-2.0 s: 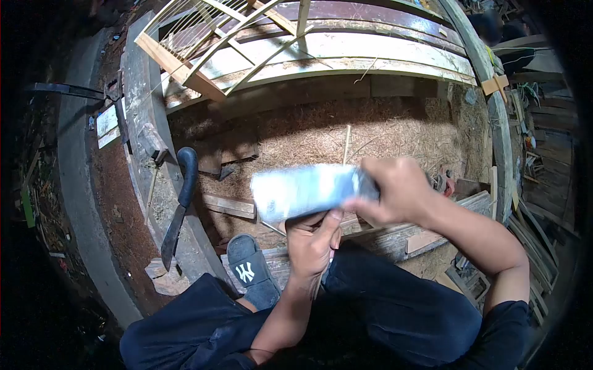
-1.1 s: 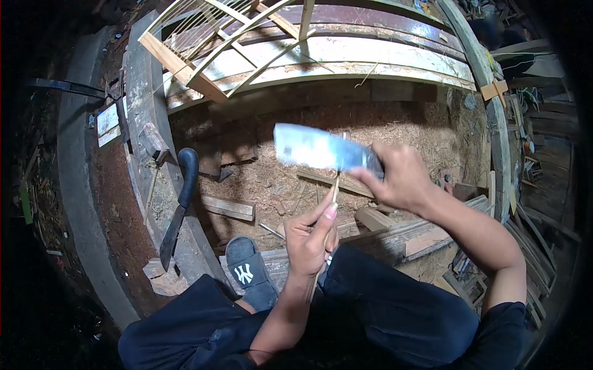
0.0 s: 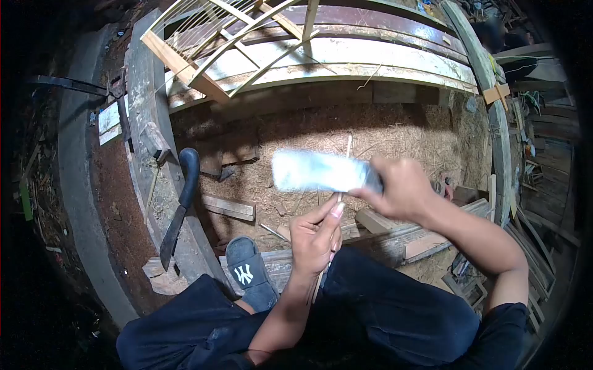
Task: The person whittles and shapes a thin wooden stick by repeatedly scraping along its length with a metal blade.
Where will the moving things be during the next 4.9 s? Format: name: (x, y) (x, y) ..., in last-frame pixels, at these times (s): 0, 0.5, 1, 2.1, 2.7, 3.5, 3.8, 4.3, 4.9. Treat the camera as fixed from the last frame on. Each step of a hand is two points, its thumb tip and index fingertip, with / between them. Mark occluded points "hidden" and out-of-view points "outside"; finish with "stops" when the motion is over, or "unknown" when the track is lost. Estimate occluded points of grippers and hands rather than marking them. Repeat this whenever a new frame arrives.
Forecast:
metal cleaver with a hole in the blade: (331, 174) (333, 171) (338, 158) (327, 193) (344, 150) (348, 147) (348, 151) (385, 117) (362, 135)
thin wooden stick: (337, 208) (338, 210) (338, 209) (341, 223) (341, 212) (340, 210) stops
left hand: (338, 209)/(345, 199) (340, 207)/(346, 194) (338, 211)/(343, 193) (342, 216)/(344, 196) (343, 213)/(355, 209) (338, 211)/(353, 215) unknown
right hand: (349, 186)/(380, 175) (350, 190)/(382, 176) (362, 168)/(391, 166) (352, 207)/(382, 194) (360, 174)/(389, 169) (361, 169)/(389, 164) (365, 174)/(392, 169) (396, 124)/(402, 167) (380, 154)/(382, 186)

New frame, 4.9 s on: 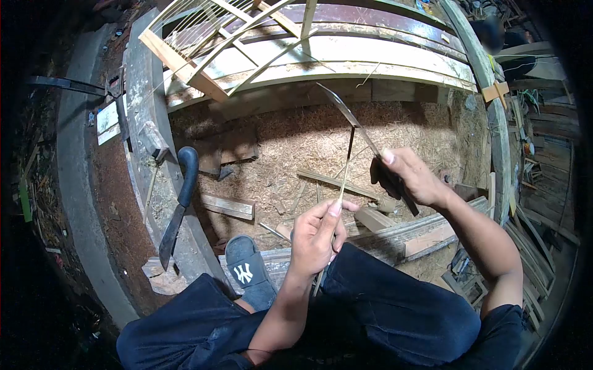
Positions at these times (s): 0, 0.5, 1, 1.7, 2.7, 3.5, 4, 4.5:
metal cleaver with a hole in the blade: (361, 132) (392, 110) (401, 100) (333, 185) (346, 157) (339, 168) (339, 162) (352, 130)
thin wooden stick: (338, 205) (347, 206) (349, 203) (342, 206) (349, 196) (340, 196) (339, 197) (346, 196)
left hand: (335, 203)/(354, 202) (344, 208)/(360, 205) (347, 208)/(358, 201) (337, 206)/(349, 204) (347, 207)/(359, 209) (341, 212)/(351, 222) (343, 218)/(347, 215) (346, 213)/(353, 194)
right hand: (380, 151)/(382, 184) (369, 157)/(370, 161) (374, 140)/(382, 149) (353, 199)/(378, 183) (365, 181)/(393, 175) (356, 187)/(383, 173) (355, 186)/(382, 172) (368, 152)/(392, 150)

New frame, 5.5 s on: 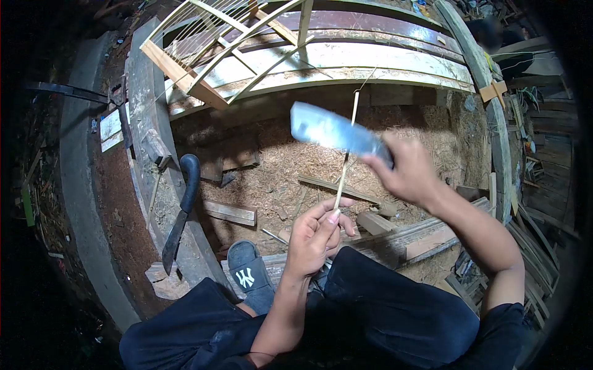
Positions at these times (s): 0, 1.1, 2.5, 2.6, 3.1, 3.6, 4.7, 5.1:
metal cleaver with a hole in the blade: (344, 135) (326, 206) (324, 214) (327, 178) (320, 212) (326, 204) (395, 80) (388, 73)
thin wooden stick: (341, 185) (346, 179) (339, 178) (333, 179) (344, 178) (346, 177) (331, 173) (339, 172)
left hand: (337, 213)/(349, 199) (335, 216)/(343, 210) (332, 217)/(340, 212) (331, 215)/(338, 211) (340, 230)/(336, 217) (340, 216)/(342, 210) (322, 205)/(330, 196) (327, 207)/(338, 201)
right hand: (361, 159)/(384, 157) (344, 215)/(371, 196) (343, 225)/(371, 203) (347, 195)/(375, 180) (343, 233)/(371, 210) (346, 215)/(376, 194) (404, 83)/(394, 122) (369, 102)/(363, 110)

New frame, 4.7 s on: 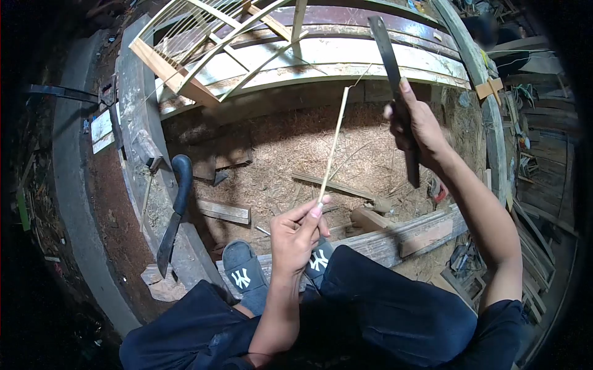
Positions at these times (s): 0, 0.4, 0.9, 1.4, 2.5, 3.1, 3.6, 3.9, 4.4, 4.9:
metal cleaver with a hole in the blade: (394, 79) (387, 72) (332, 103) (315, 183) (319, 185) (316, 202) (320, 179) (318, 190) (320, 180) (336, 134)
thin wooden stick: (327, 174) (336, 173) (324, 191) (327, 204) (332, 205) (345, 178) (334, 204) (334, 210) (336, 205) (332, 200)
left hand: (318, 207)/(326, 197) (323, 209)/(334, 203) (323, 208)/(327, 187) (327, 214)/(329, 194) (333, 214)/(341, 200) (333, 220)/(339, 213) (336, 218)/(342, 203) (334, 218)/(343, 208) (334, 219)/(342, 204) (332, 218)/(341, 203)
right hand: (403, 81)/(391, 121) (367, 102)/(360, 109) (338, 148)/(356, 150) (335, 197)/(365, 177) (341, 189)/(371, 175) (336, 217)/(368, 192) (339, 199)/(367, 176) (339, 200)/(365, 178) (340, 202)/(369, 176) (350, 156)/(380, 156)

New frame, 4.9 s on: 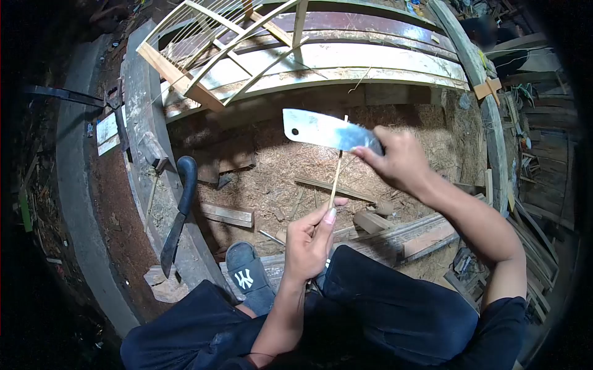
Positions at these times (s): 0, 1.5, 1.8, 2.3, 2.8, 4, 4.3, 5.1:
metal cleaver with a hole in the blade: (335, 133) (316, 191) (317, 190) (316, 184) (311, 192) (325, 137) (333, 124) (331, 130)
left hand: (333, 213)/(342, 199) (328, 212)/(336, 223) (332, 213)/(341, 202) (334, 207)/(342, 216) (333, 210)/(340, 200) (329, 212)/(333, 193) (327, 210)/(338, 201) (331, 215)/(341, 205)
right hand: (350, 154)/(379, 154) (348, 205)/(329, 182) (354, 203)/(333, 180) (348, 196)/(329, 171) (349, 199)/(328, 174) (355, 164)/(341, 134) (363, 153)/(354, 120) (360, 156)/(348, 124)

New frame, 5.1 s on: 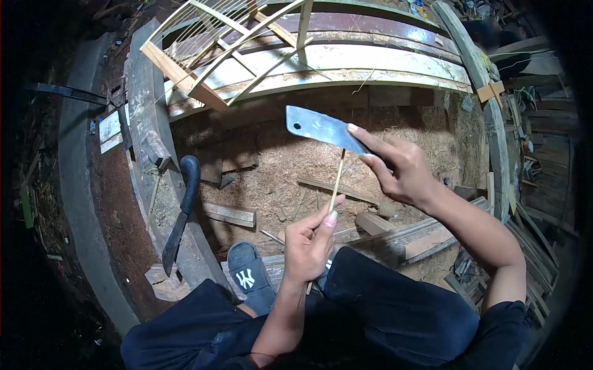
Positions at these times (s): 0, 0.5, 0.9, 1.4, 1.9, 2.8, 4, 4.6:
metal cleaver with a hole in the blade: (335, 132) (326, 159) (316, 186) (368, 85) (347, 94) (322, 164) (368, 94) (257, 186)
thin wooden stick: (333, 200) (334, 203) (338, 207) (339, 202) (333, 200) (331, 201) (276, 179) (251, 225)
left hand: (334, 216)/(344, 207) (338, 216)/(341, 198) (340, 218)/(344, 199) (338, 219)/(345, 201) (331, 214)/(344, 199) (328, 218)/(342, 208) (265, 202)/(266, 186) (250, 228)/(260, 214)
right hand: (364, 158)/(352, 127) (356, 186)/(339, 158) (353, 192)/(336, 164) (393, 115)/(384, 87) (382, 133)/(368, 104) (364, 179)/(349, 155) (331, 129)/(331, 123) (280, 208)/(268, 171)

